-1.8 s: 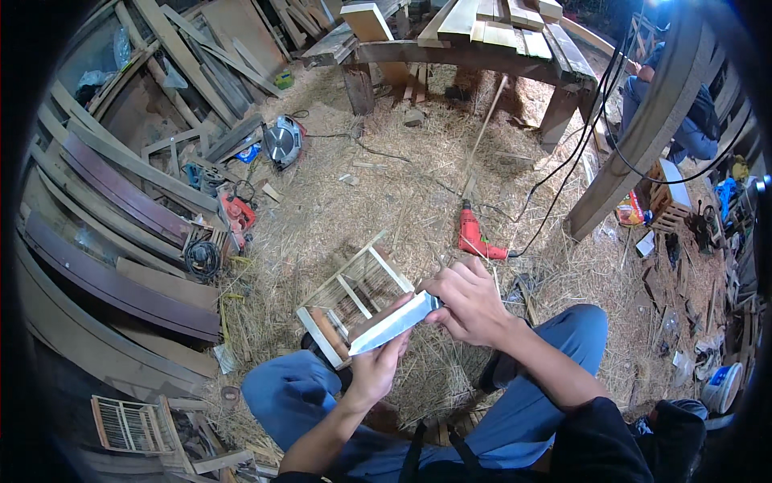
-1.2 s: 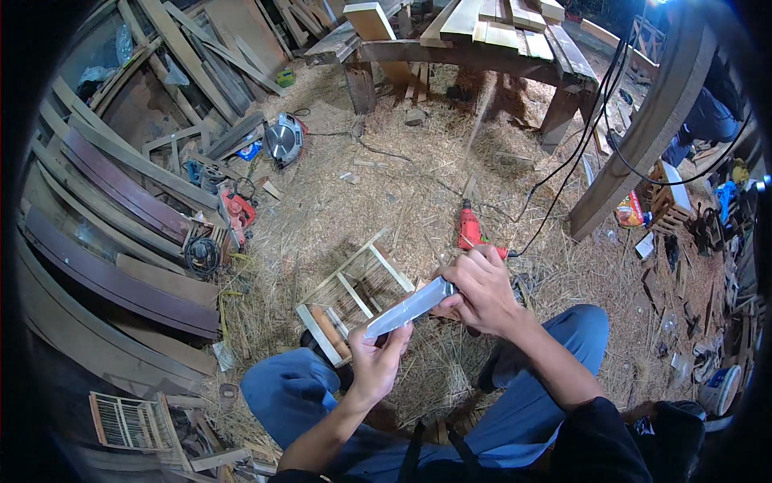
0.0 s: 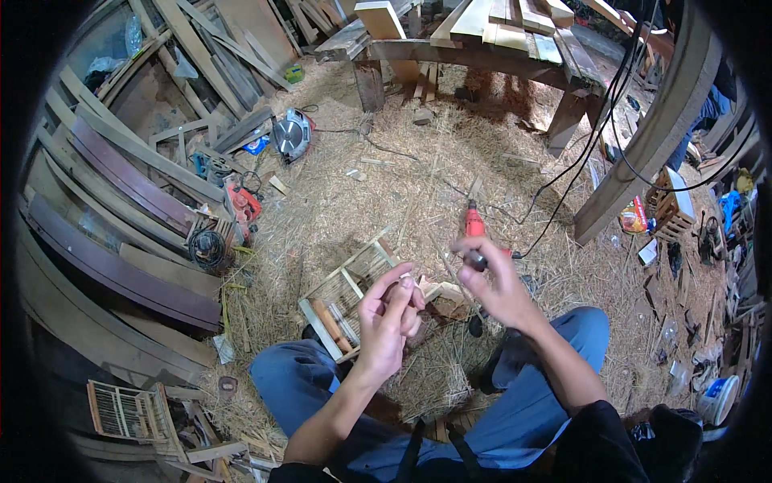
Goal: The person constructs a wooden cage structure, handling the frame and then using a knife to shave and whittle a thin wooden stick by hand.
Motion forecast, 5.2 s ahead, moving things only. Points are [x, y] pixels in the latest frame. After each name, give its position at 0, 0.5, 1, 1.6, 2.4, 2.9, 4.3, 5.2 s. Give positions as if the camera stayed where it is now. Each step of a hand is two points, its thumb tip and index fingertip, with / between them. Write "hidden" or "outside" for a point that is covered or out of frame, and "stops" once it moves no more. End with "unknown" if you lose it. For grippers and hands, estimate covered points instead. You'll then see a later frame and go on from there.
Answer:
knife with steel blade and dark handle: [473, 257] [440, 287] [438, 285] [435, 291] [444, 284] [428, 307] [426, 309] [452, 277]
long thin wooden stick: [432, 193] [450, 200] [445, 199] [448, 205] [443, 215] [449, 210] [450, 218] [446, 225]
left hand: [405, 284]/[410, 265] [417, 311]/[428, 289] [409, 311]/[420, 290] [417, 315]/[428, 300] [423, 322]/[432, 296] [413, 321]/[420, 290] [412, 318]/[425, 300] [413, 320]/[429, 308]
right hand: [451, 274]/[453, 252] [442, 303]/[447, 269] [445, 296]/[452, 262] [443, 304]/[450, 269] [452, 292]/[462, 260] [438, 321]/[444, 284] [439, 323]/[446, 285] [452, 306]/[463, 270]

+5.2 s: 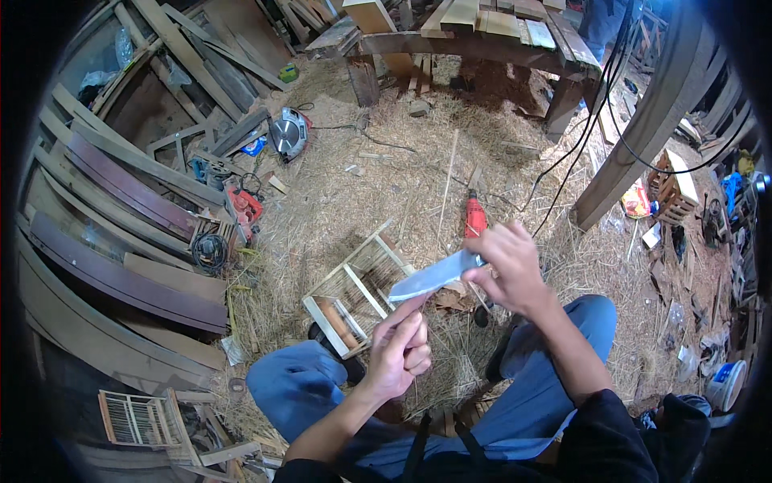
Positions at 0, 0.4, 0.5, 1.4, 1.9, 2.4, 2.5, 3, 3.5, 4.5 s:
knife with steel blade and dark handle: [450, 269] [436, 299] [456, 262] [457, 273] [453, 273] [464, 263] [447, 293] [460, 276] [465, 271] [469, 256]
long thin wooden stick: [442, 217] [462, 207] [446, 212] [442, 220] [446, 225] [458, 224] [450, 224] [448, 231] [457, 228] [466, 230]
left hand: [413, 315]/[428, 302] [412, 317]/[422, 296] [411, 316]/[420, 290] [424, 315]/[427, 284] [425, 309]/[428, 311] [431, 315]/[433, 286] [429, 318]/[431, 289] [427, 315]/[433, 296] [427, 317]/[436, 301] [423, 318]/[432, 294]
right hand: [451, 298]/[460, 262] [452, 296]/[461, 265] [461, 277]/[471, 250] [456, 296]/[463, 267] [455, 293]/[462, 266] [460, 285]/[467, 260] [454, 302]/[459, 274] [459, 288]/[465, 262] [464, 285]/[468, 261] [468, 273]/[477, 249]

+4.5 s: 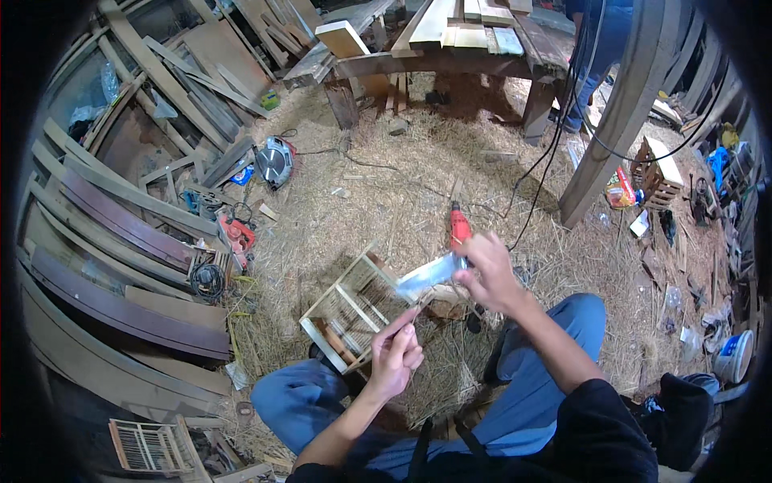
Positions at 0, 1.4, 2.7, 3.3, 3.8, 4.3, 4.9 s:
knife with steel blade and dark handle: [444, 268] [432, 258] [389, 304] [388, 304] [394, 306] [397, 310] [413, 297]
long thin wooden stick: [440, 244] [428, 287] [401, 250] [406, 244] [410, 248] [415, 249] [416, 251]
left hand: [407, 329]/[414, 306] [421, 300]/[431, 301] [378, 312]/[384, 288] [377, 312]/[382, 286] [389, 314]/[385, 287] [389, 317]/[391, 291] [401, 322]/[399, 293]
right hand: [444, 284]/[451, 261] [424, 270]/[425, 276] [397, 312]/[395, 279] [395, 316]/[397, 278] [404, 318]/[405, 280] [407, 322]/[404, 283] [419, 309]/[420, 271]

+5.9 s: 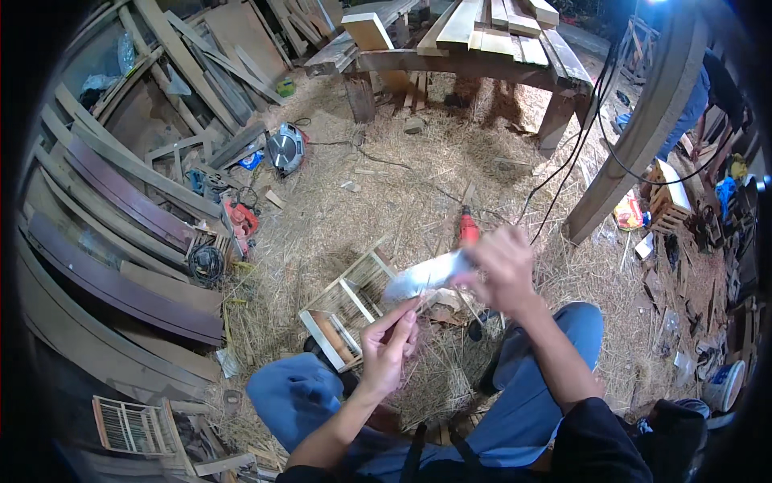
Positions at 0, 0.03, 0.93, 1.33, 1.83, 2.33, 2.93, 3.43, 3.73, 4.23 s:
knife with steel blade and dark handle: [445, 268] [464, 235] [470, 231] [447, 266] [416, 301] [479, 208] [405, 297] [490, 191] [447, 254] [466, 219]
left hand: [412, 315]/[418, 297] [410, 315]/[415, 298] [425, 305]/[425, 287] [421, 291]/[425, 277] [411, 300]/[418, 278] [418, 306]/[425, 286] [400, 302]/[402, 282] [419, 308]/[427, 291] [421, 305]/[426, 289] [403, 311]/[409, 301]
right hand: [471, 247]/[487, 223] [482, 231]/[498, 213] [441, 250]/[437, 251] [428, 279]/[427, 267] [428, 311]/[427, 277] [484, 222]/[490, 206] [418, 307]/[421, 278] [487, 212]/[491, 206] [436, 261]/[435, 263] [471, 243]/[467, 248]

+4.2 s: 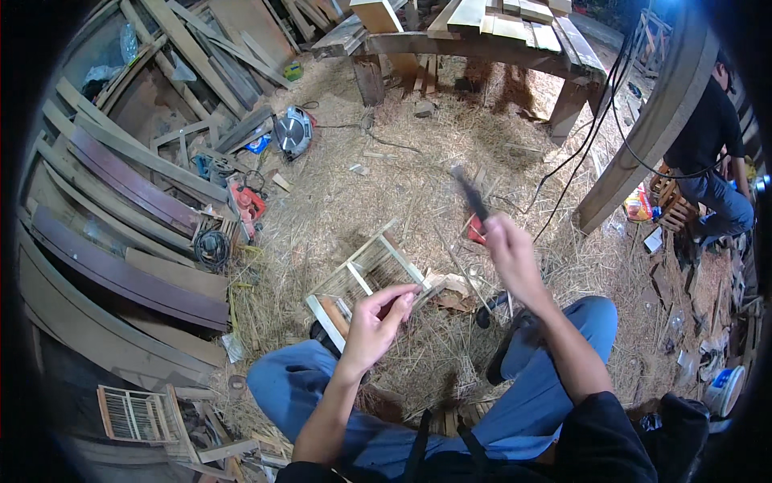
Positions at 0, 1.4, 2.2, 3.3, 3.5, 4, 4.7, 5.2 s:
knife with steel blade and dark handle: [476, 204] [418, 253] [416, 252] [443, 213] [424, 230] [421, 234] [415, 243] [420, 241]
long thin wooden stick: [450, 245] [442, 224] [439, 225] [441, 220] [438, 224] [436, 227] [442, 220] [441, 218]
left hand: [410, 298]/[417, 288] [404, 279]/[409, 276] [400, 274]/[401, 273] [403, 273]/[404, 267] [403, 273]/[405, 271] [400, 274]/[402, 271] [404, 273]/[403, 269] [406, 273]/[409, 275]
right hand: [482, 228]/[477, 234] [437, 255]/[442, 263] [434, 252]/[446, 261] [447, 239]/[451, 250] [443, 240]/[448, 250] [436, 250]/[445, 259] stops

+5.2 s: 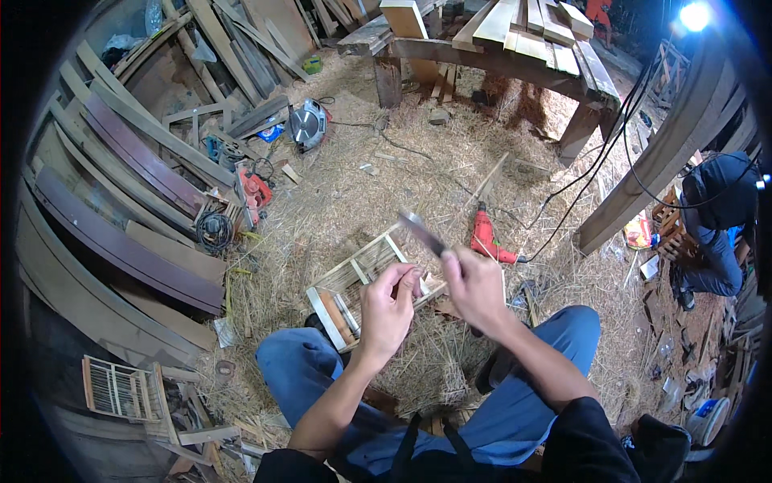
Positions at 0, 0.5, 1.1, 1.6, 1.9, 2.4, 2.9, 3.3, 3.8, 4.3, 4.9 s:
knife with steel blade and dark handle: [432, 243] [446, 231] [435, 239] [441, 240] [444, 245] [431, 255] [423, 261] [417, 263] [447, 244] [453, 235] [471, 222]
long thin wooden stick: [455, 223] [458, 225] [460, 229] [463, 231] [462, 232] [465, 231] [463, 230] [460, 224] [473, 226] [471, 230] [468, 231]
right hand: [444, 257]/[449, 265] [454, 249]/[453, 262] [455, 247]/[455, 264] [448, 257]/[450, 267] [453, 255]/[455, 270] [445, 263]/[449, 273] [440, 268]/[446, 278] [435, 276]/[441, 282] [449, 261]/[451, 260] [457, 247]/[452, 253] [473, 233]/[474, 247]

